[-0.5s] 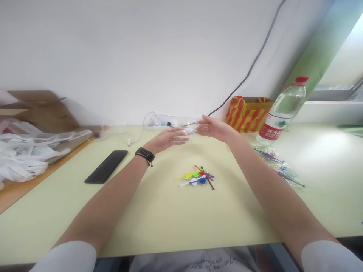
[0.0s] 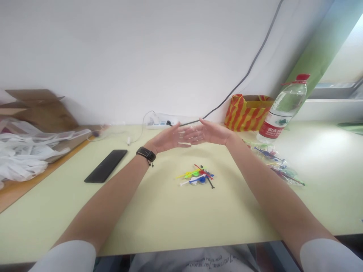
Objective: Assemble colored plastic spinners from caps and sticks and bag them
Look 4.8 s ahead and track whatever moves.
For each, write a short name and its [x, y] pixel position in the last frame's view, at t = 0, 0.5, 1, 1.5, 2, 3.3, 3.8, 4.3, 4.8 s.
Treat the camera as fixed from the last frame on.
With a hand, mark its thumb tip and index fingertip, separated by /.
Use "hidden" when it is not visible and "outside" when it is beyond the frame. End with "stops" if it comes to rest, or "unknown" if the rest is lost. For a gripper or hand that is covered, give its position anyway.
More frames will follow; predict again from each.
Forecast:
small clear plastic bag: [190, 135] [189, 138] [187, 135] [190, 134] [189, 136] [188, 159] [187, 164] [176, 145] [180, 155]
red plastic spinner: [202, 172] [202, 172] [202, 172] [202, 172] [202, 172] [202, 153] [197, 157] [173, 150] [170, 156]
green plastic spinner: [196, 174] [196, 174] [196, 174] [196, 174] [196, 174] [196, 174] [196, 174] [196, 174] [204, 171]
left hand: [180, 122]/[195, 129] [171, 114]/[197, 132] [175, 115]/[189, 128] [199, 151]/[197, 120] [187, 150]/[189, 127] [186, 173]/[190, 149] [185, 172]/[193, 151] [171, 139]/[185, 142] [179, 148]/[181, 149]
right hand: [197, 119]/[187, 132] [197, 113]/[181, 139] [200, 111]/[185, 133] [196, 117]/[188, 136] [197, 114]/[199, 127] [210, 149]/[210, 148] [208, 153]/[204, 147] [201, 165]/[199, 165] [199, 173]/[197, 176]

